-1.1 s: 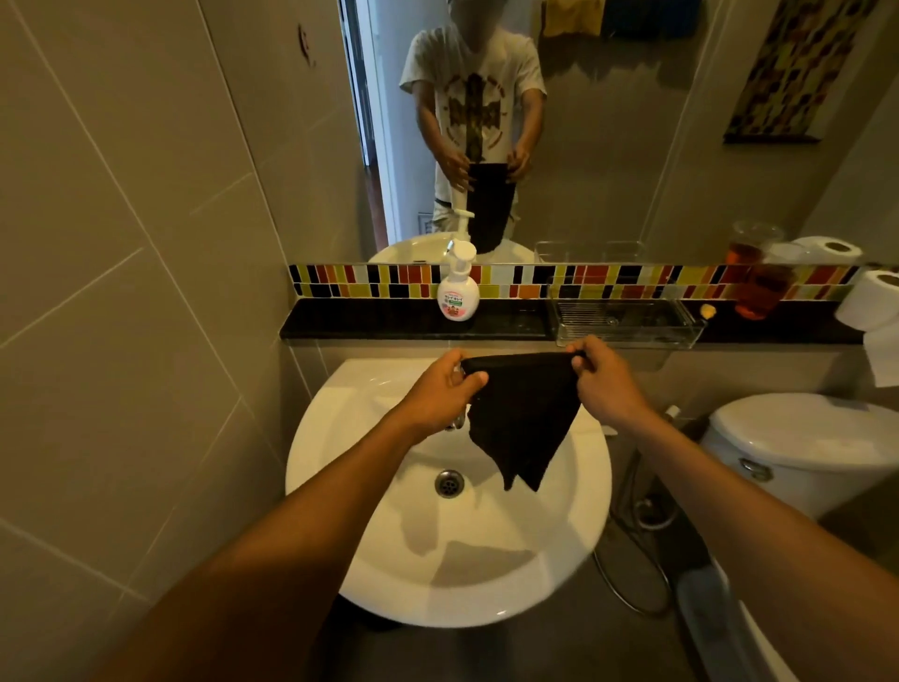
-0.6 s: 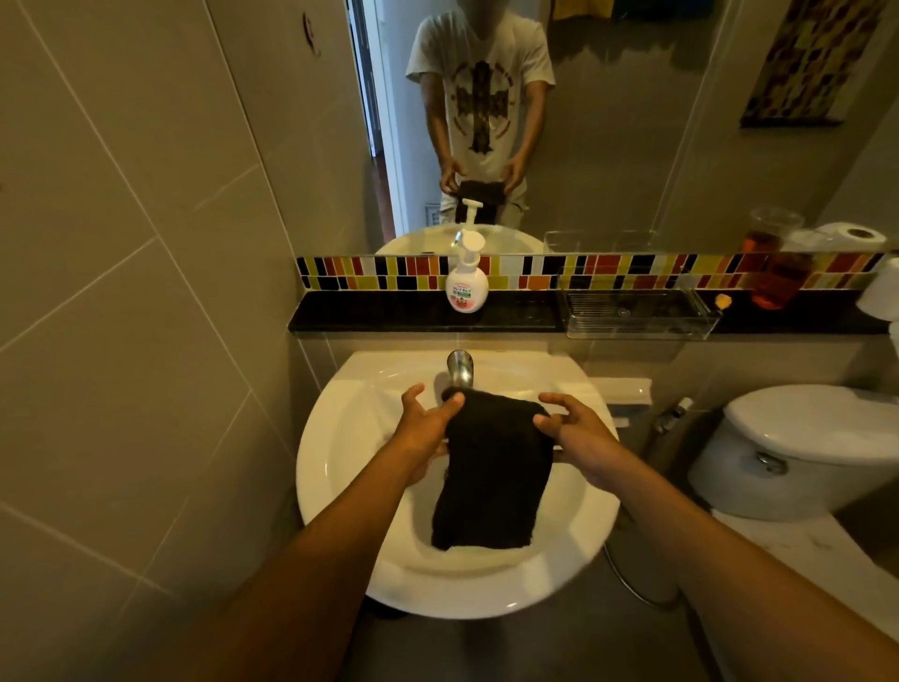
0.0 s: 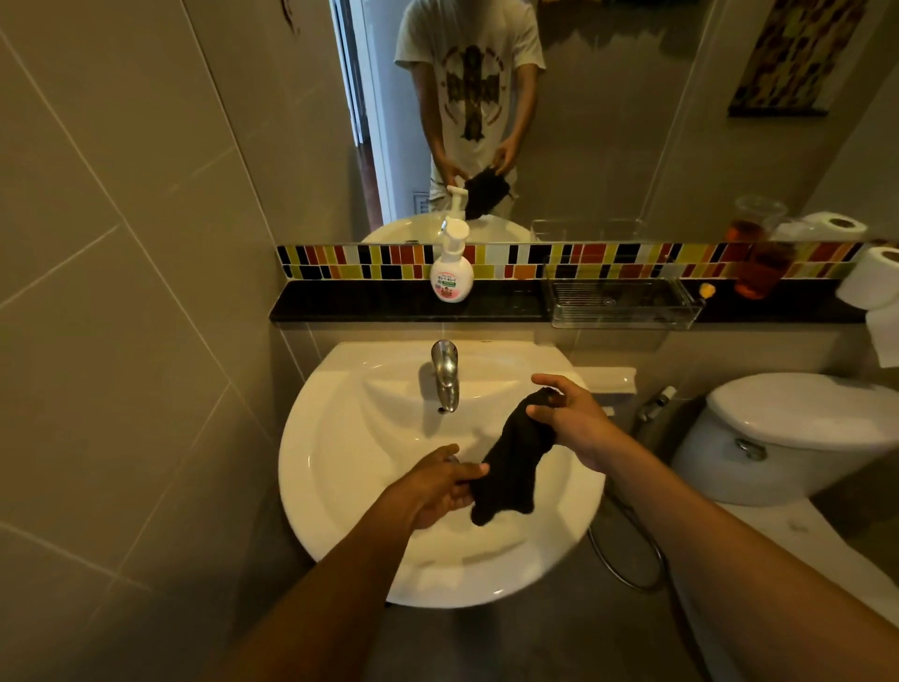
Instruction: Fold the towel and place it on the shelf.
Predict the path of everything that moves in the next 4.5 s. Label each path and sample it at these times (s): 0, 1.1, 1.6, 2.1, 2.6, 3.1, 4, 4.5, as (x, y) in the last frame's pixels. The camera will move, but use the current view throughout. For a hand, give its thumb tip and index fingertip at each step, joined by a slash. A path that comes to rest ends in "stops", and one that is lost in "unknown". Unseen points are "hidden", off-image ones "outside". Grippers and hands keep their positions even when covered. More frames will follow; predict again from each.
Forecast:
small black towel: (514, 460) (510, 421) (558, 429) (600, 411) (626, 320) (617, 262) (593, 286) (596, 282)
left hand: (490, 470)/(461, 447) (479, 395)/(479, 377) (520, 387)/(525, 381) (554, 365)/(548, 367) (584, 286)/(583, 290) (581, 228)/(579, 236) (574, 289)/(558, 299) (565, 280)/(562, 283)
right hand: (528, 412)/(528, 378) (551, 400)/(552, 377) (600, 414)/(597, 393) (643, 381)/(646, 387) (671, 294)/(673, 302) (652, 233)/(654, 235) (625, 294)/(625, 300) (620, 268)/(616, 276)

